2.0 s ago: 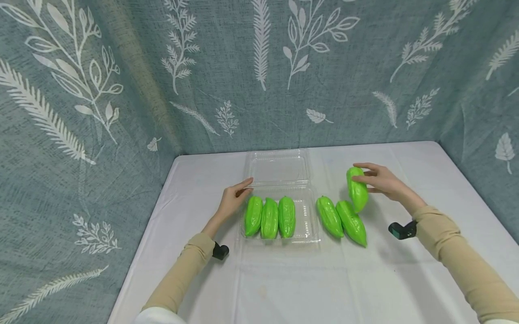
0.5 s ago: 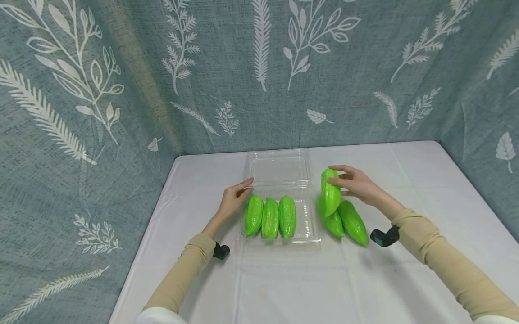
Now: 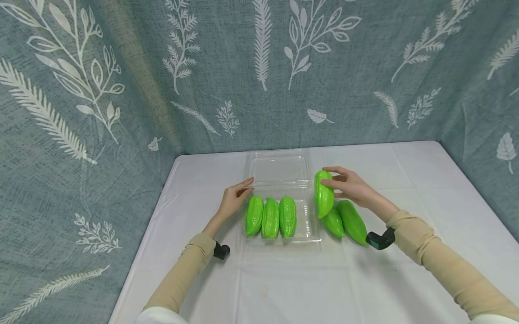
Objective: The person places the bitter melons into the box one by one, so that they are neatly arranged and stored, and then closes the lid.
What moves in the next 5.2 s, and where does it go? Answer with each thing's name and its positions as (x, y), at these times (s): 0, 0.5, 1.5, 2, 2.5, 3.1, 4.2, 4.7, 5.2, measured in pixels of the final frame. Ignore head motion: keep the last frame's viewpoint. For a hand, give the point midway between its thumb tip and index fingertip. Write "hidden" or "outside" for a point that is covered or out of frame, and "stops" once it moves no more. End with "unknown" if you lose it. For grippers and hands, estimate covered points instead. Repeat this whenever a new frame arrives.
green bitter melon: (324, 193) (317, 197) (305, 202) (303, 208) (302, 212) (302, 215) stops
right hand: (310, 175) (304, 177) (294, 182) (290, 189) (285, 196) (285, 200) (289, 198) (302, 195) (320, 187)

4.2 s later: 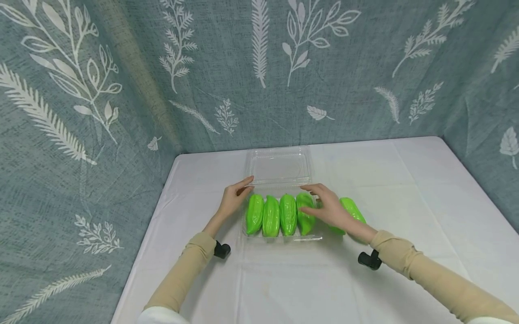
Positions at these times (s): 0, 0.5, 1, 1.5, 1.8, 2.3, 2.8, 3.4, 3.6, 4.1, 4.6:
right hand: (289, 196) (301, 193) (320, 185) (334, 181) (341, 178) (355, 172) (340, 183) (328, 201) stops

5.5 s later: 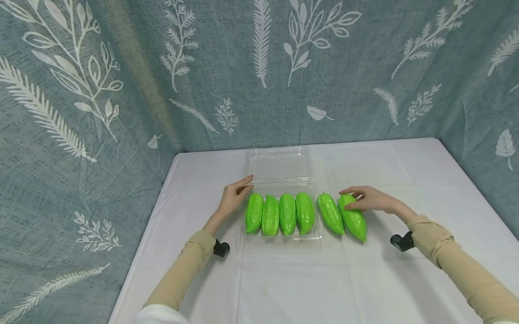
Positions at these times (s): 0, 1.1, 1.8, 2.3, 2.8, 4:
green bitter melon: (353, 217) (354, 194) (348, 194) (342, 191) (334, 193) (311, 197)
right hand: (329, 200) (338, 176) (332, 175) (327, 173) (319, 174) (299, 176)

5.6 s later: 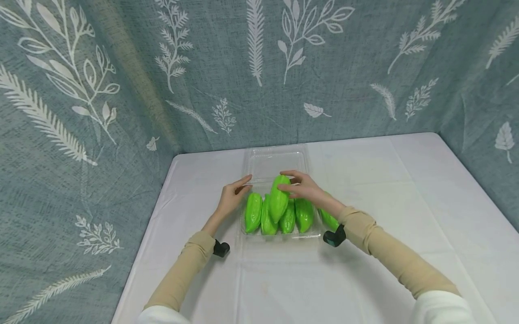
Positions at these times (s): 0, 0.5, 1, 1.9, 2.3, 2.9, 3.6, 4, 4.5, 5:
green bitter melon: (279, 199) (267, 203) (261, 209) stops
right hand: (269, 179) (256, 183) (248, 189) (249, 188) (250, 188) (258, 185) (286, 177) (300, 177) (310, 182) (307, 195)

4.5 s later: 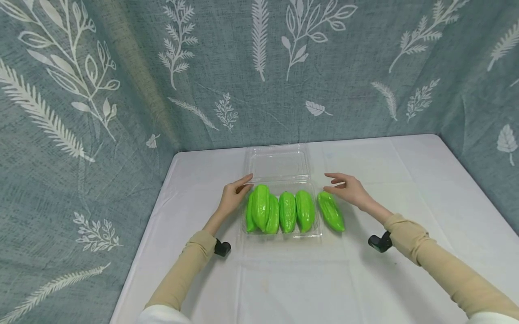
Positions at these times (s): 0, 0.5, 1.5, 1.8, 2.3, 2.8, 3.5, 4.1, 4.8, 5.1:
green bitter melon: (331, 212) (331, 212) (331, 210) (331, 210) (331, 208) (333, 206) (343, 181) (348, 172) (333, 175) (328, 179)
right hand: (313, 180) (309, 194) (308, 197) (308, 196) (309, 195) (313, 191) (325, 166) (332, 156) (318, 160) (313, 163)

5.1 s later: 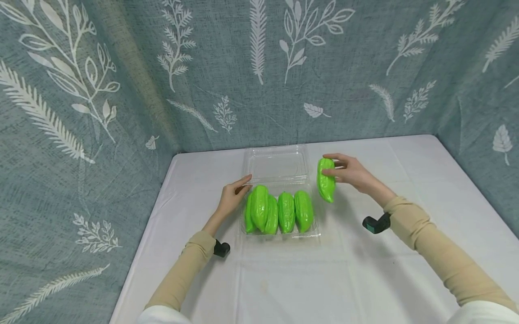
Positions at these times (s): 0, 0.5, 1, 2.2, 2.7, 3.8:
green bitter melon: (326, 180) (316, 186) (306, 190) (294, 203) stops
right hand: (311, 164) (301, 170) (292, 174) (279, 187) (277, 187) (284, 183)

